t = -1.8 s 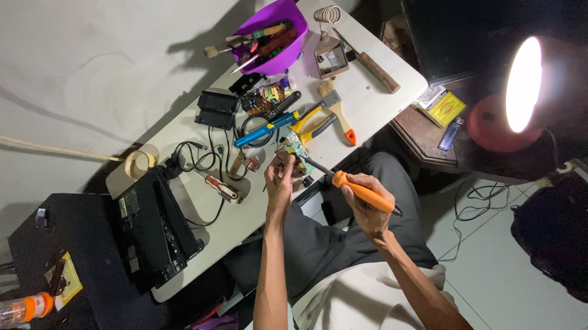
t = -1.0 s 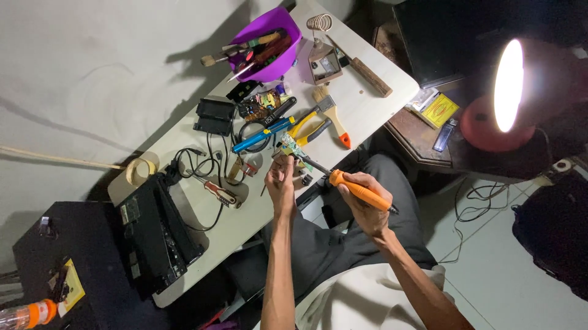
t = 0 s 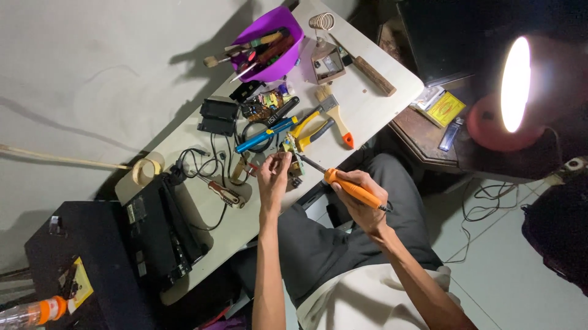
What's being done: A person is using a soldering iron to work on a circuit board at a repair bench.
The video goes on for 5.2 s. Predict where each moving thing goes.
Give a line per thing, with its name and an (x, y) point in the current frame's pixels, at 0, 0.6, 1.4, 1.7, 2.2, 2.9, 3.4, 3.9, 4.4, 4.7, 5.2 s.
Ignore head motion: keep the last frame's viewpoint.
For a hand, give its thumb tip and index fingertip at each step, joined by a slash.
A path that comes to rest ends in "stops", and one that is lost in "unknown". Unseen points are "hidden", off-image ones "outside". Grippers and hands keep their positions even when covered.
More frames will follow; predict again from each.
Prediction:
orange soldering iron: (348, 186) (347, 185) (345, 184) (345, 184) (342, 186) (337, 190) stops
right hand: (332, 180)/(336, 172) (333, 180)/(337, 170) (329, 179)/(334, 171) (328, 180)/(333, 172) (327, 182)/(332, 172) (325, 195)/(328, 180) (327, 192)/(329, 175) (327, 192)/(328, 175) (335, 187)/(333, 170) (326, 193)/(328, 174) (337, 195)/(333, 174)

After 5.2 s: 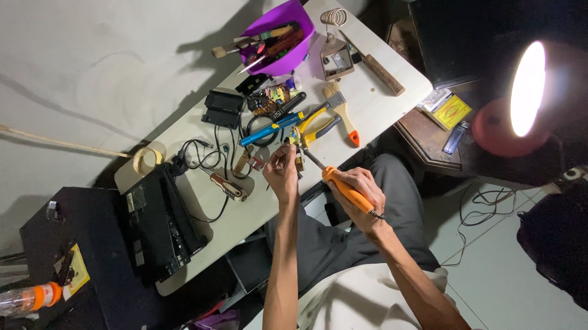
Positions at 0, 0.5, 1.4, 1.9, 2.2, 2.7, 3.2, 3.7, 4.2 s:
right hand: (346, 193)/(343, 171) (327, 192)/(330, 179) (341, 177)/(347, 169) (336, 176)/(343, 169) stops

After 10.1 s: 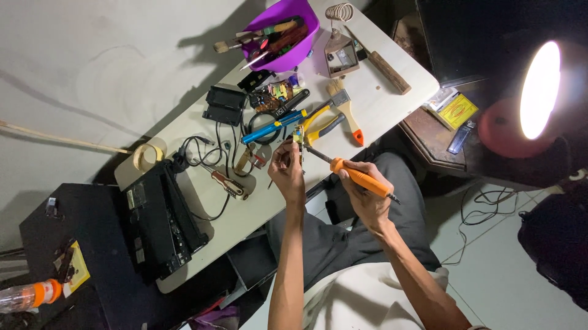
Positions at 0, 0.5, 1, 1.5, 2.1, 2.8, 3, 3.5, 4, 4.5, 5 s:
orange soldering iron: (356, 175) (355, 176) (351, 179) (349, 182) (346, 187) (378, 173) (386, 148) (391, 44) (372, 21) stops
green circuit board: (300, 147) (299, 147) (300, 147) (300, 146) (300, 146) (301, 152) (305, 166) (306, 160) stops
thin red-handled needle tool: (277, 172) (277, 173) (277, 173) (277, 173) (276, 172) (278, 175) (281, 188) (278, 186) (275, 184) (270, 182) (270, 182)
left hand: (297, 143)/(295, 146) (299, 142)/(295, 146) (298, 142)/(295, 146) (299, 142)/(296, 142) (299, 142)/(298, 144) (298, 149)/(296, 156) (300, 163)/(299, 169) (277, 182)/(276, 175) (254, 188)/(270, 172) (268, 229)/(262, 206) (329, 238)/(340, 221)
right hand: (337, 168)/(344, 160) (336, 169)/(343, 163) (336, 171)/(342, 166) (334, 177)/(341, 168) (332, 184)/(339, 173) (364, 164)/(370, 154) (377, 144)/(382, 133) (394, 38)/(401, 32) (369, 14)/(372, 27) (367, 43)/(370, 31) (365, 179)/(364, 170)

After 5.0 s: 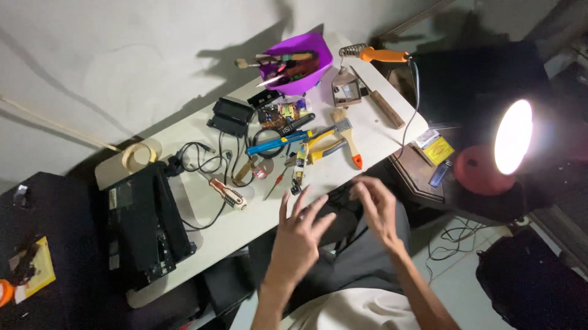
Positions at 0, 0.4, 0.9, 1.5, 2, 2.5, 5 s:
green circuit board: (300, 167) (300, 167) (301, 159) (312, 170) (310, 172) (310, 171) (358, 130)
left hand: (328, 238)/(341, 221) (312, 185)/(303, 137) (303, 184)/(308, 134) (327, 192)/(300, 150) (324, 192)/(296, 152) (335, 191)/(292, 160) unknown
right hand: (359, 188)/(358, 180) (338, 230)/(334, 226) (353, 229)/(350, 226) (352, 228)/(348, 228) (351, 229)/(347, 229) (342, 196)/(342, 187) (361, 146)/(364, 125)

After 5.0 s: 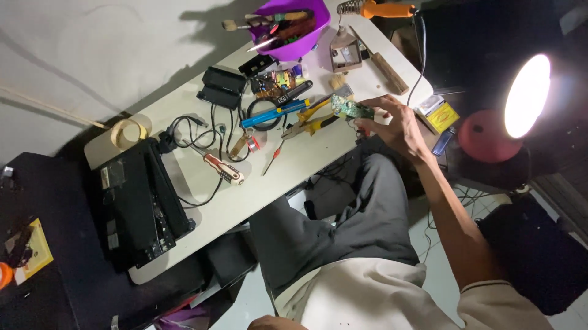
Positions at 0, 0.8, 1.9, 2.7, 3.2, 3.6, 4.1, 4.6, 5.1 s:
green circuit board: (352, 109) (341, 112) (328, 129) stops
yellow and grey pliers: (312, 119) (317, 128) (311, 137) stops
red solder wire spool: (253, 144) (253, 144) (253, 144) (253, 144) (253, 144) (253, 144) (260, 145) (276, 161) (341, 236)
right hand: (355, 126)/(358, 103) (349, 125)/(351, 101) (337, 141)/(329, 115) (363, 221)/(373, 192) (355, 219)/(366, 180) (348, 226)/(352, 186) (338, 227)/(345, 187) (338, 226)/(345, 187) (343, 231)/(336, 219)

